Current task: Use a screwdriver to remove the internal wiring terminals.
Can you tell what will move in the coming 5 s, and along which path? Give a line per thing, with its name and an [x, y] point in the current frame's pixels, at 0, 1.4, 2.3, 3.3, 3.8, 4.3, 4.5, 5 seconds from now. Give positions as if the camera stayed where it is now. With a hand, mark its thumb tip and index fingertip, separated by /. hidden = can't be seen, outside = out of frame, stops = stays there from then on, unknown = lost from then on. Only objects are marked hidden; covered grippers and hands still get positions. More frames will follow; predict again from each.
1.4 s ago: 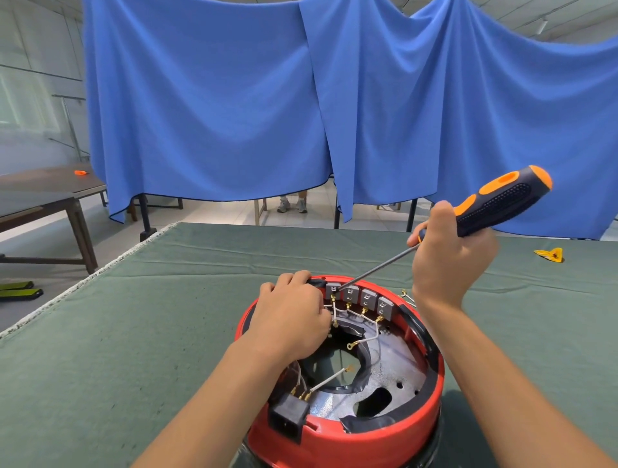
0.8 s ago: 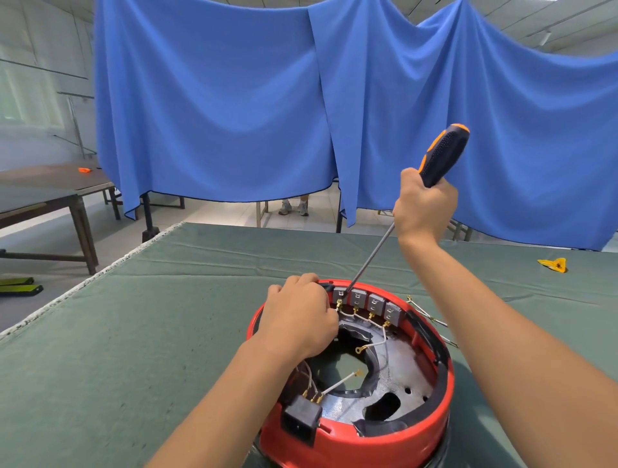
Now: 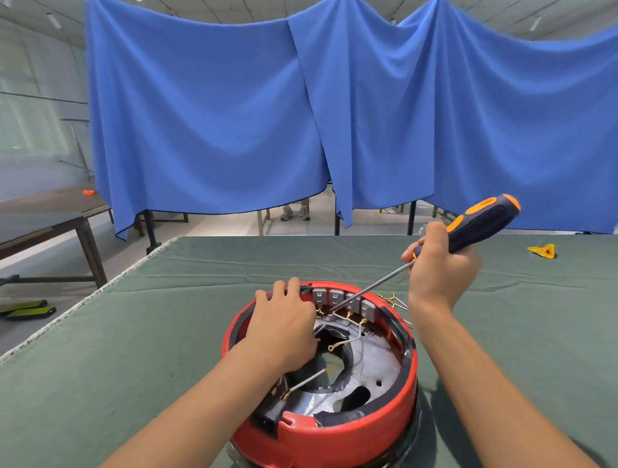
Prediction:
black and orange screwdriver: [440, 242] [509, 231] [440, 235] [442, 242] [423, 218] [430, 223] [441, 243] [413, 214]
red and black cooker body with wiring: [321, 382] [318, 366] [342, 377] [342, 386] stops
left hand: [315, 329]/[302, 314] [343, 294]/[354, 289] [296, 301]/[309, 289] [305, 311]/[318, 297] [309, 316]/[317, 301] [299, 309]/[319, 292] stops
right hand: [429, 226]/[425, 243] [495, 209]/[478, 228] [424, 213]/[405, 242] [424, 225]/[409, 251] [410, 205]/[409, 224] [417, 211]/[415, 226] [425, 228]/[421, 245] [407, 197]/[410, 214]

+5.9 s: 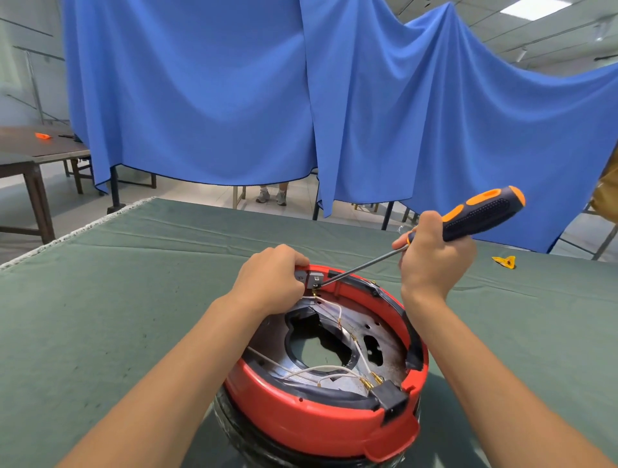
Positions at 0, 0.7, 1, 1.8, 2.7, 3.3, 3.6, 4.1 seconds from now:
black and orange screwdriver: [440, 232] [422, 217] [437, 231] [430, 284] [398, 183] [443, 261] [444, 251] [414, 201]
left hand: [290, 280]/[311, 269] [289, 283]/[307, 272] [289, 279]/[312, 264] [285, 291]/[309, 255] [288, 296]/[292, 263] [291, 294]/[293, 265] stops
right hand: [424, 217]/[417, 235] [418, 203]/[413, 216] [420, 209]/[409, 234] [401, 269]/[380, 277] [378, 183]/[383, 190] [410, 247]/[410, 268] [409, 241]/[412, 259] [398, 201]/[403, 203]

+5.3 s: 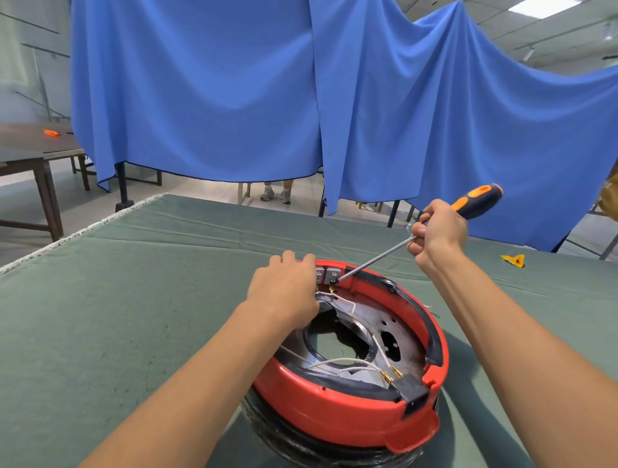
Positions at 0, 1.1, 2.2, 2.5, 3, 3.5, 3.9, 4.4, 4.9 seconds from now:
black and orange screwdriver: [436, 223] [467, 227] [468, 231] [466, 224] [462, 222] [495, 206] [466, 212] [466, 228] [466, 235]
red and black cooker body with wiring: [344, 359] [339, 357] [339, 359] [340, 362] [341, 369] [341, 369] [344, 371] [327, 354] [327, 352]
left hand: [313, 289]/[311, 258] [309, 286]/[329, 268] [303, 290]/[320, 272] [305, 290]/[323, 273] [306, 283]/[321, 278] [308, 285]/[321, 278] [306, 301]/[300, 276] [298, 273]/[309, 266] [304, 273]/[318, 261]
right hand: [424, 212]/[431, 215] [439, 213]/[436, 237] [438, 216]/[437, 235] [441, 212]/[446, 232] [442, 213]/[455, 225] [467, 192]/[473, 215] [436, 198]/[437, 220] [438, 215]/[430, 237] [439, 218]/[431, 238]

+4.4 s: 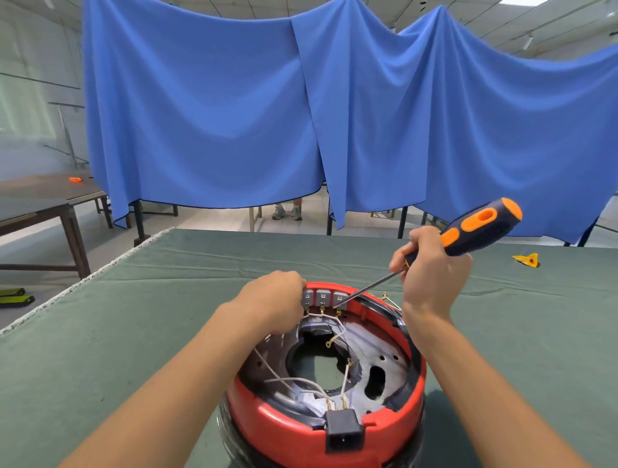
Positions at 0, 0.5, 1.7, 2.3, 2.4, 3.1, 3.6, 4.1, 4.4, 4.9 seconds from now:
black and orange screwdriver: [440, 244] [441, 251] [408, 212] [439, 278] [431, 294] [429, 235] [416, 216] [424, 291] [416, 227] [406, 214]
left hand: [287, 300]/[301, 291] [294, 299]/[309, 285] [295, 308]/[309, 287] [295, 304]/[308, 285] [294, 305]/[308, 286] [297, 308]/[312, 287] [298, 306]/[319, 271] stops
right hand: [412, 233]/[405, 256] [413, 236]/[408, 257] [391, 208]/[396, 216] [407, 262]/[389, 276] [400, 279]/[393, 295] [407, 229]/[399, 247] [405, 212]/[405, 226] [391, 280]/[389, 294] [397, 222]/[397, 248] [395, 213]/[401, 223]

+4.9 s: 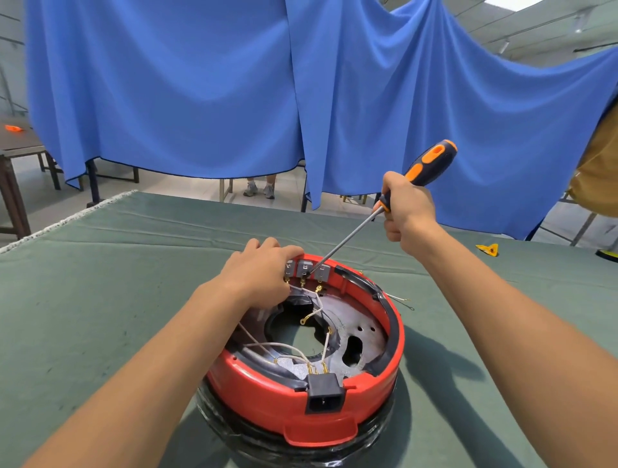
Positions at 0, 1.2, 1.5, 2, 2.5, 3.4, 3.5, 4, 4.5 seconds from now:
black and orange screwdriver: [396, 191] [379, 210] [418, 210] [400, 230] [401, 231] [412, 245] [410, 244] [407, 226] [376, 174]
red and black cooker body with wiring: [301, 353] [305, 352] [304, 352] [302, 351] [295, 339] [297, 340] [297, 340] [301, 341] [304, 340]
left hand: [279, 278]/[304, 242] [282, 278]/[306, 241] [279, 271]/[297, 236] [269, 284]/[271, 263] [281, 279]/[290, 235] [284, 277]/[292, 235] [284, 277]/[292, 235] [280, 282]/[292, 244] [280, 279]/[292, 247]
right hand: [385, 190]/[390, 200] [371, 207]/[375, 213] [401, 204]/[399, 219] [378, 224]/[385, 248] [374, 231]/[376, 237] [389, 232]/[391, 246] [387, 233]/[389, 244] [383, 222]/[393, 235] [364, 172]/[372, 178]

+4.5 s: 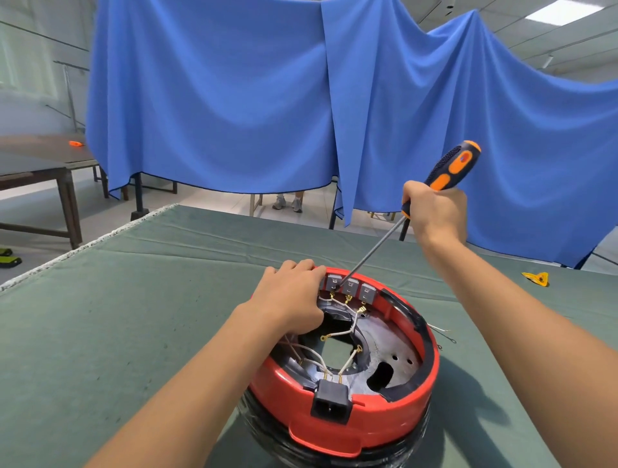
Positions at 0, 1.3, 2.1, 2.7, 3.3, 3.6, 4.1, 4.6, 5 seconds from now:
black and orange screwdriver: [419, 198] [433, 221] [444, 285] [440, 297] [445, 300] [442, 281] [423, 202] [452, 249] [436, 269]
left hand: [316, 301]/[327, 268] [319, 305]/[327, 267] [322, 304]/[331, 257] [318, 287]/[334, 258] [326, 274]/[334, 258] [320, 279]/[334, 258] stops
right hand: [407, 195]/[415, 202] [409, 220]/[430, 233] [411, 264]/[421, 281] [410, 283]/[417, 295] [416, 279]/[420, 293] [412, 265]/[430, 287] [412, 198]/[422, 210] [430, 239]/[441, 262] [407, 259]/[426, 278]

